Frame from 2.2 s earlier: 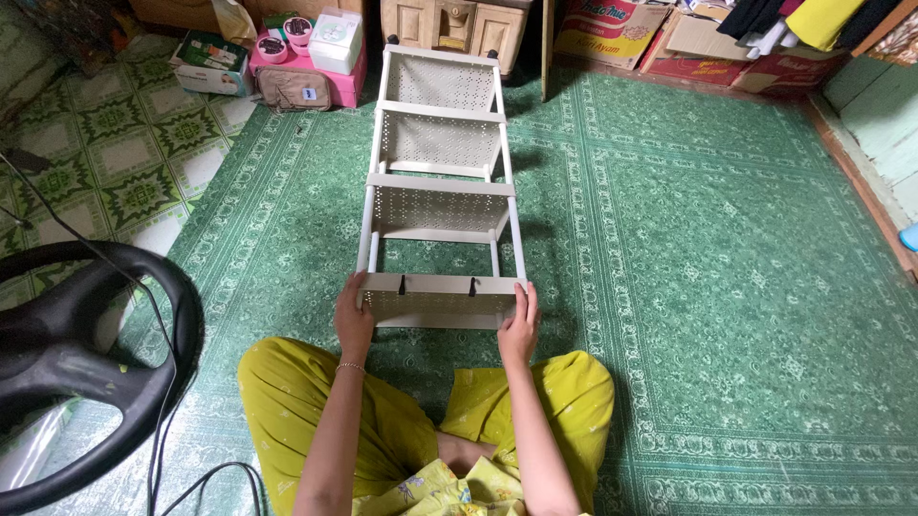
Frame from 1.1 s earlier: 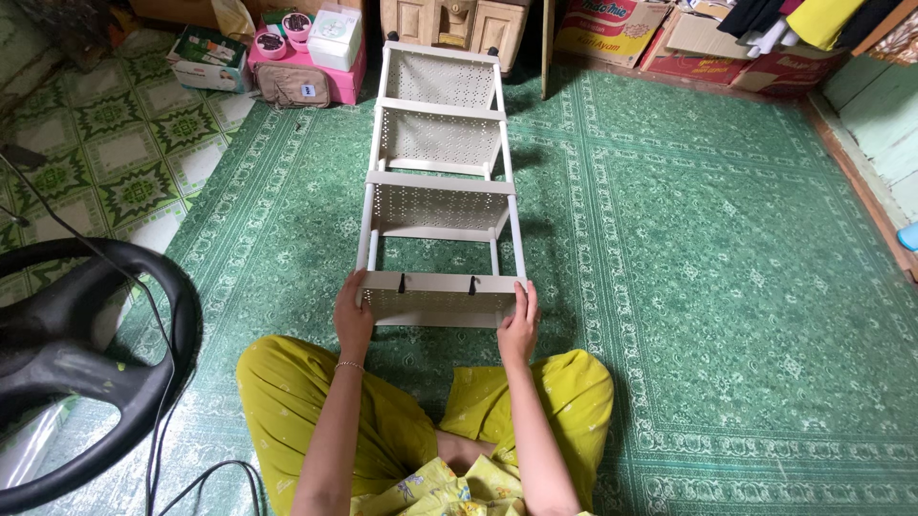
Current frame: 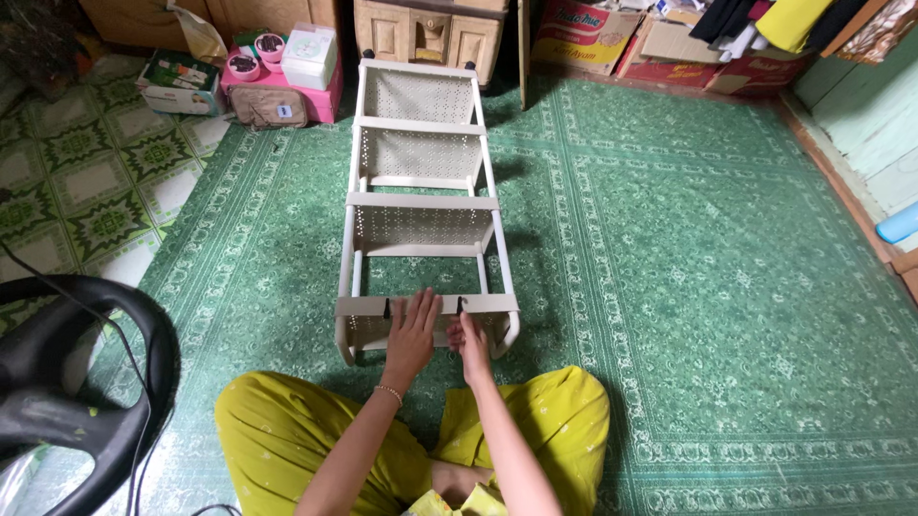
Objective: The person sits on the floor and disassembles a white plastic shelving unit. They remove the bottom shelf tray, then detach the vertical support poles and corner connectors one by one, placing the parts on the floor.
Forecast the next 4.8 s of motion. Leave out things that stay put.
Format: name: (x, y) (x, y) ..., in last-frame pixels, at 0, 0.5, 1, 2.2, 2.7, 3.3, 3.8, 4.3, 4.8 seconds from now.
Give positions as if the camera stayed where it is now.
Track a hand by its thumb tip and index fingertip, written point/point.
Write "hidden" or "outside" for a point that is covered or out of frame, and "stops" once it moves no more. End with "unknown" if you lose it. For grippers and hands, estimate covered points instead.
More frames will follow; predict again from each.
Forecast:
small black hook: (460, 305) (462, 305) (463, 306) (549, 333) stops
left hand: (425, 328)/(435, 295) (424, 329)/(437, 296) (424, 326)/(437, 296) (427, 321)/(435, 290) (428, 322)/(434, 291) (396, 326)/(397, 302) (357, 324)/(359, 299) (353, 331)/(360, 302) (351, 330)/(360, 304)
right hand: (466, 315)/(454, 320) (462, 309)/(457, 325) (463, 310)/(459, 325) (547, 327)/(546, 326) (554, 322)/(554, 321) (527, 320)/(529, 315) (404, 328)/(398, 332) (386, 308)/(384, 325) (388, 311)/(386, 328)

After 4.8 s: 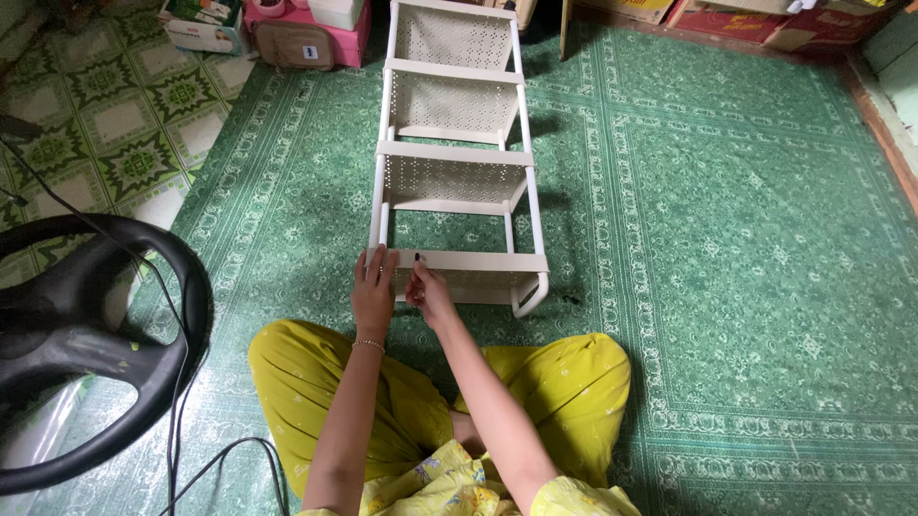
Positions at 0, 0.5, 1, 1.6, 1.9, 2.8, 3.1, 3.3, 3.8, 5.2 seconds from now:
white plastic shelving unit: (455, 148) (458, 146) (466, 139) (476, 140) (475, 138) (464, 141) stops
small black hook: (417, 258) (432, 314) (558, 295) (576, 297) (582, 292) (577, 302) stops
white U-shaped handle: (536, 295) (536, 295) (536, 295) (536, 295) (536, 295) (539, 285) (542, 286) (541, 288) (538, 292) (616, 286)
left hand: (382, 279)/(393, 253) (384, 274)/(394, 248) (409, 275)/(407, 244) (487, 276)/(500, 245) (487, 277)/(500, 243) (497, 253)/(500, 248) (498, 253)/(502, 247) (498, 253)/(502, 248) (500, 251)/(501, 249) (489, 242)/(495, 235)
right hand: (419, 263)/(416, 279) (439, 316)/(428, 320) (557, 299)/(556, 295) (567, 300)/(572, 296) (582, 288)/(586, 286) (534, 272)/(530, 281) (535, 277)/(533, 287) (535, 283)/(534, 289) (515, 294)/(524, 293) (599, 303)/(607, 295)

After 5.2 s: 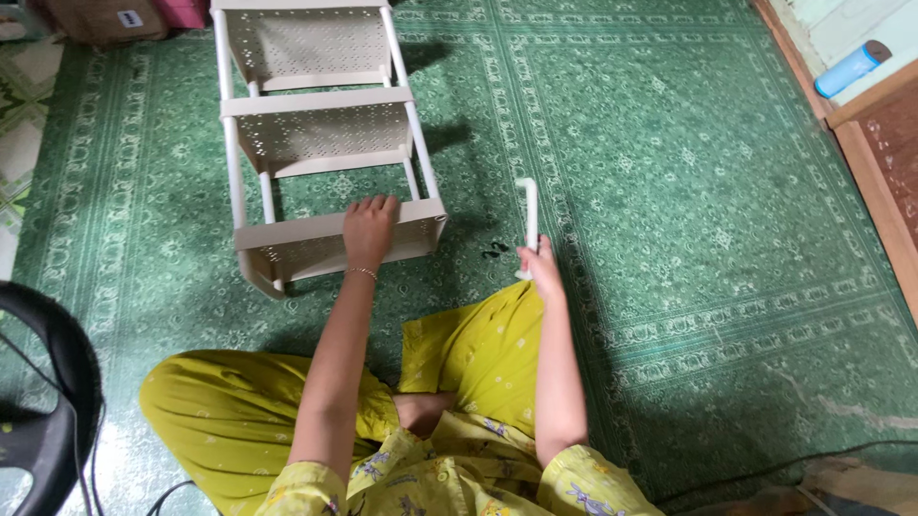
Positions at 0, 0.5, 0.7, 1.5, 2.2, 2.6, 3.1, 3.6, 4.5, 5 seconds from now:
white plastic shelving unit: (320, 96) (322, 94) (322, 92) (314, 101) (334, 115) (342, 125) (340, 126) (352, 124) (364, 142) (363, 144)
white U-shaped handle: (532, 226) (527, 232) (524, 239) (525, 252) stops
white U-shaped handle: (255, 278) (255, 278) (255, 278) (255, 278) (255, 278) (302, 308) (303, 310) (322, 312) (332, 317) (333, 320)
left hand: (385, 212)/(391, 203) (383, 212)/(389, 206) (385, 212)/(389, 203) (243, 241)/(240, 225) (285, 283)/(280, 257) (316, 307)/(299, 263) (320, 295)/(302, 261) (326, 302)/(316, 270) (337, 311)/(326, 284) (333, 313)/(325, 286)
right hand: (518, 248)/(525, 237) (530, 247)/(531, 238) (532, 242)/(539, 230) (417, 253)/(415, 248) (347, 291)/(347, 284) (313, 301)/(321, 304) (321, 308)/(326, 308) (337, 322)/(337, 316) (339, 321)/(343, 314) (339, 327)/(345, 324)

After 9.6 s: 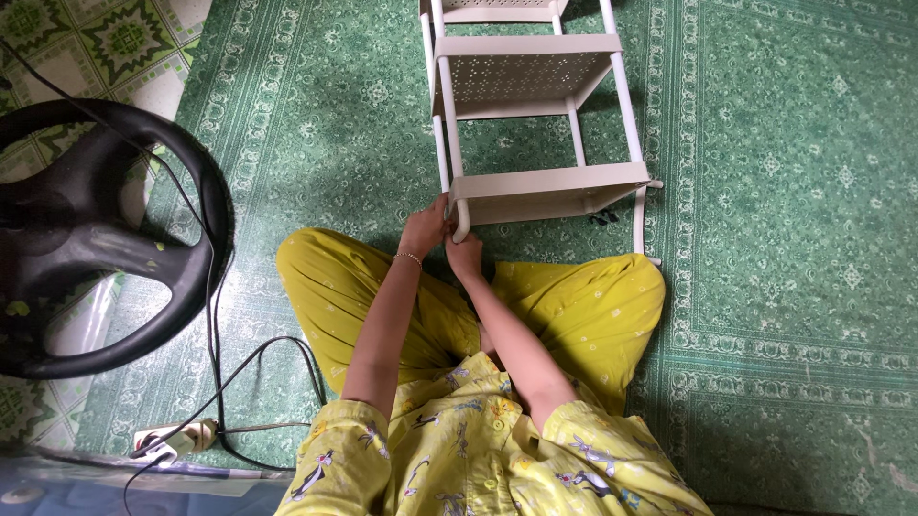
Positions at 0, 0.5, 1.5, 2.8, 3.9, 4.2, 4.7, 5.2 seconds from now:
white plastic shelving unit: (529, 60) (529, 60) (524, 52) (519, 54) (540, 47) (538, 44) (526, 50) (514, 53)
white U-shaped handle: (462, 224) (463, 223) (454, 216) (537, 237) (649, 200) (640, 199) (647, 207) (648, 209)
left hand: (449, 221)/(444, 194) (448, 219)/(443, 193) (440, 211)/(435, 184) (431, 207)/(426, 181) (546, 187)/(559, 159) (542, 188)/(558, 158) (523, 189)/(538, 157) (514, 193)/(525, 167)
right hand: (447, 230)/(450, 231) (448, 228)/(449, 225) (443, 232)/(449, 224) (538, 217)/(535, 217) (634, 201)/(650, 177) (636, 205)/(649, 188) (633, 216)/(628, 211) (635, 208)/(629, 204)

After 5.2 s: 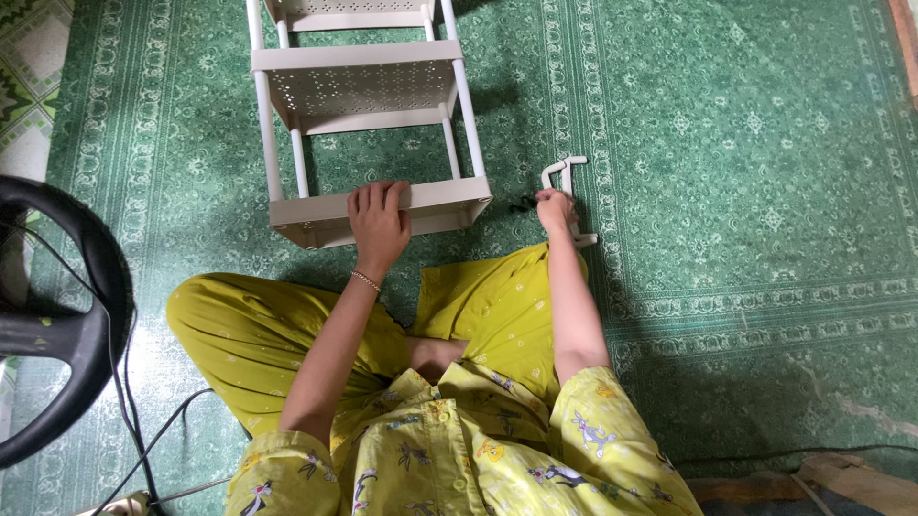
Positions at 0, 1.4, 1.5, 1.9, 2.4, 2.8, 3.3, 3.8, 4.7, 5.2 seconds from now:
white plastic shelving unit: (360, 70) (345, 89) (347, 89) (352, 87) (349, 90) (348, 82) (348, 88) (331, 79) (365, 43) (328, 46)
left hand: (400, 211)/(403, 184) (401, 236)/(397, 205) (417, 237)/(411, 208) (423, 214)/(424, 214) (422, 214)/(421, 216) (416, 219)/(415, 220) (414, 231)/(415, 231) (388, 225)/(393, 224) (315, 189)/(309, 176) (255, 214)/(198, 198)
right hand: (542, 197)/(537, 193) (453, 164)/(445, 181) (452, 158)/(446, 175) (438, 147)/(460, 169) (440, 150)/(456, 169) (438, 149)/(452, 172) (443, 148)/(455, 170) (468, 175)/(460, 186) (446, 132)/(458, 157) (384, 124)/(397, 145)

